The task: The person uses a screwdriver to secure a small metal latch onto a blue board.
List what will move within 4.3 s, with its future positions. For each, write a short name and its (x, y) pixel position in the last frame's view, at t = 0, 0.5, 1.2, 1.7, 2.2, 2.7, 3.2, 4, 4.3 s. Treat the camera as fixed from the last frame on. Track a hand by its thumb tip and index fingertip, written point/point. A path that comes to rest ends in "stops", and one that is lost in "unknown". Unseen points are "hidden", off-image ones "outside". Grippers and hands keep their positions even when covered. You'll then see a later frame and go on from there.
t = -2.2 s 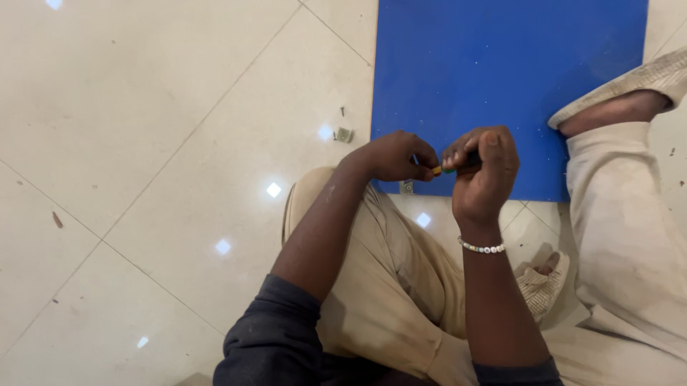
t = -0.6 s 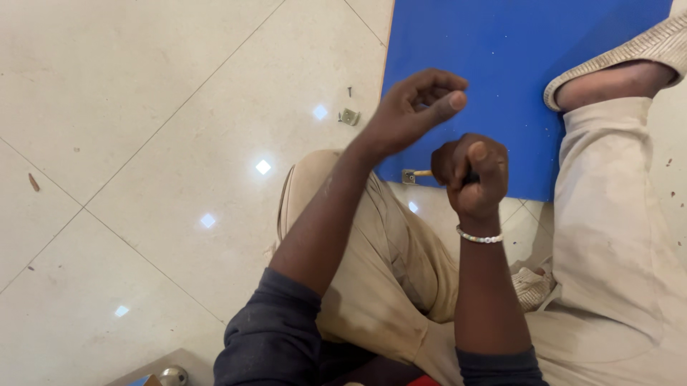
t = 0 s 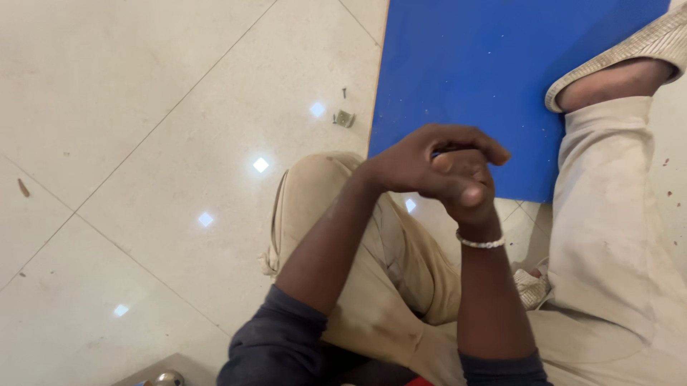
green-handled screwdriver: (435, 166) (433, 159) (425, 188) (431, 180) (425, 175) (409, 181) (423, 167) (434, 157) (434, 169)
left hand: (479, 201)/(503, 158) (445, 196)/(486, 150) (460, 132)/(462, 91) (447, 126)/(440, 96) (420, 109)/(415, 95) (416, 115)/(420, 96) (438, 155)/(447, 142) (445, 162)/(439, 140) (431, 185)/(454, 142)
right hand: (440, 170)/(434, 165) (455, 156)/(450, 192) (468, 196)/(441, 180) (485, 167)/(459, 176) (473, 149)/(448, 179) (447, 144)/(422, 165) (436, 139)/(450, 141) (429, 140)/(447, 139) (428, 161)/(463, 148)

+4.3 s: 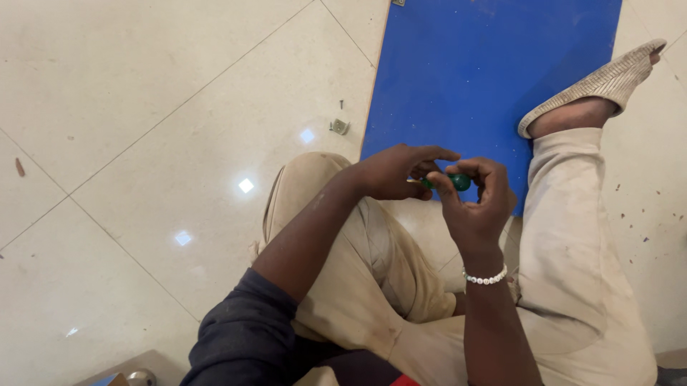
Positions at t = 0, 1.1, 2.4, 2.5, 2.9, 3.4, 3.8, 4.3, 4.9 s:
green-handled screwdriver: (435, 182) (439, 171) (472, 166) (472, 172) (459, 176) (442, 174) stops
left hand: (430, 198)/(452, 160) (440, 195)/(434, 160) (397, 175)/(402, 169) (394, 175)/(402, 170) (394, 171)/(401, 173) (393, 149)/(400, 149) (393, 149)/(402, 148) (409, 164)/(420, 164) (416, 188)/(434, 187)
right hand: (431, 174)/(463, 164) (447, 157)/(459, 154) (488, 166)/(511, 152) (488, 171)/(513, 156) (469, 177)/(495, 164) (450, 173)/(476, 159) (447, 174)/(471, 159) stops

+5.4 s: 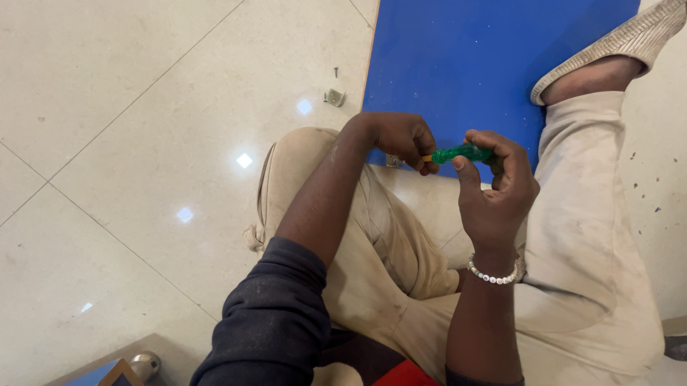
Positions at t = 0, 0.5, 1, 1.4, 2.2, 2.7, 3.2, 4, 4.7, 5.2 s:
green-handled screwdriver: (444, 157) (443, 156) (432, 171) (442, 164) (440, 168) (448, 151) (444, 167) (438, 165) (440, 163) (455, 166)
left hand: (417, 170)/(430, 170) (418, 169)/(431, 170) (414, 177)/(424, 166) (417, 176)/(426, 161) (437, 167)/(475, 124) (463, 153)/(455, 130) (452, 182)/(454, 156) (446, 194)/(468, 153) (455, 188)/(468, 149) (467, 182)/(472, 143)
right hand: (455, 155)/(479, 139) (451, 156)/(473, 140) (479, 168)/(464, 181) (502, 157)/(470, 162) (509, 144)/(469, 163) (459, 133)/(473, 137) (439, 177)/(465, 156) (520, 152)/(470, 185) (517, 127)/(480, 139) (552, 149)/(506, 159)

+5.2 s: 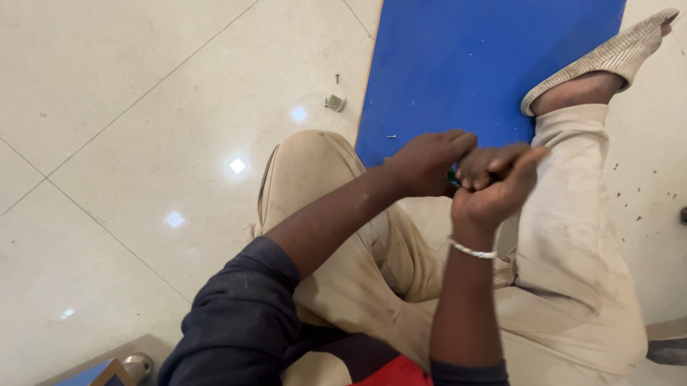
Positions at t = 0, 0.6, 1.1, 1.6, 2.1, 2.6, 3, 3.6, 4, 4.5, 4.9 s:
green-handled screwdriver: (452, 175) (442, 164) (442, 164) (495, 162) (477, 164) (472, 163) (472, 167) (464, 163) (439, 168) (435, 172) (435, 172)
left hand: (463, 191)/(468, 153) (455, 185)/(456, 151) (434, 182)/(430, 157) (390, 161)/(398, 161) (400, 159)/(405, 158) (395, 130)/(403, 125) (404, 182)/(408, 178) (393, 113)/(402, 105) (398, 118)/(407, 110) (403, 112)/(411, 108) (438, 140)/(444, 129)
right hand: (543, 159)/(501, 169) (455, 167)/(457, 159) (457, 172)/(462, 159) (501, 163)/(526, 157) (487, 160)/(514, 151) (480, 157)/(501, 148) (480, 160)/(502, 148) (468, 157)/(491, 146) (445, 164)/(468, 150) (426, 168)/(453, 161) (425, 167)/(454, 154)

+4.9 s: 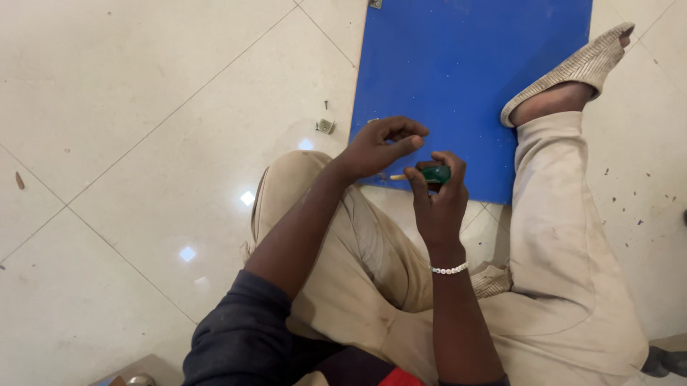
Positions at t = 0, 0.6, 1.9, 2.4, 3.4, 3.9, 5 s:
green-handled screwdriver: (419, 176) (416, 170) (424, 167) (466, 190) (442, 193) (418, 195) (415, 196)
small square metal latch: (372, 122) (372, 122) (372, 122) (374, 144) (375, 178) stops
left hand: (419, 145)/(425, 135) (437, 190)/(441, 176) (444, 135)/(438, 163) (370, 140)/(378, 131) (363, 171)/(372, 176) (369, 190)/(377, 175) (380, 163)/(389, 163)
right hand: (408, 171)/(435, 157) (402, 184)/(406, 166) (397, 174)/(400, 161) (450, 188)/(467, 178) (422, 178)/(422, 183) (398, 183)/(399, 188) (395, 181)/(397, 194)

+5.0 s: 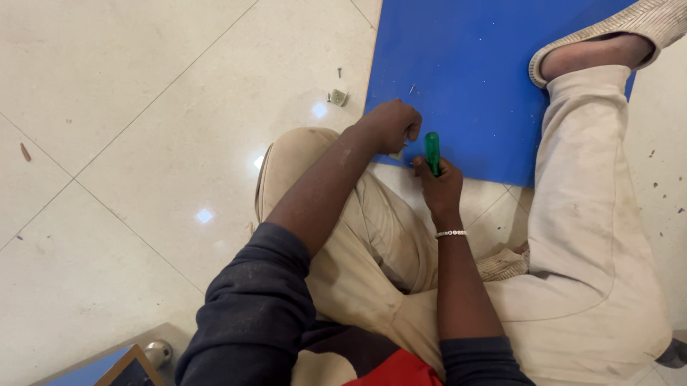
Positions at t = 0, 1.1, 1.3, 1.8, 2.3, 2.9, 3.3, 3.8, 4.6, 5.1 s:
green-handled screwdriver: (436, 173) (436, 171) (435, 171) (435, 172) (436, 173) (437, 173) (438, 172) (437, 173) (422, 167) (422, 170)
left hand: (399, 137)/(409, 137) (390, 145)/(400, 144) (389, 148)/(401, 143) (394, 140)/(400, 141) (410, 149)/(418, 146) (399, 144)/(403, 145) (393, 157)/(400, 143) (400, 148)/(407, 149) (393, 135)/(401, 133) (393, 135)/(401, 132)
right hand: (415, 157)/(417, 170) (414, 156)/(416, 169) (415, 156)/(417, 168) (413, 156)/(416, 171) (415, 157)/(415, 167) (416, 156)/(416, 169) (418, 156)/(416, 167) (422, 155)/(420, 166) (405, 155)/(411, 155) (406, 156)/(413, 158)

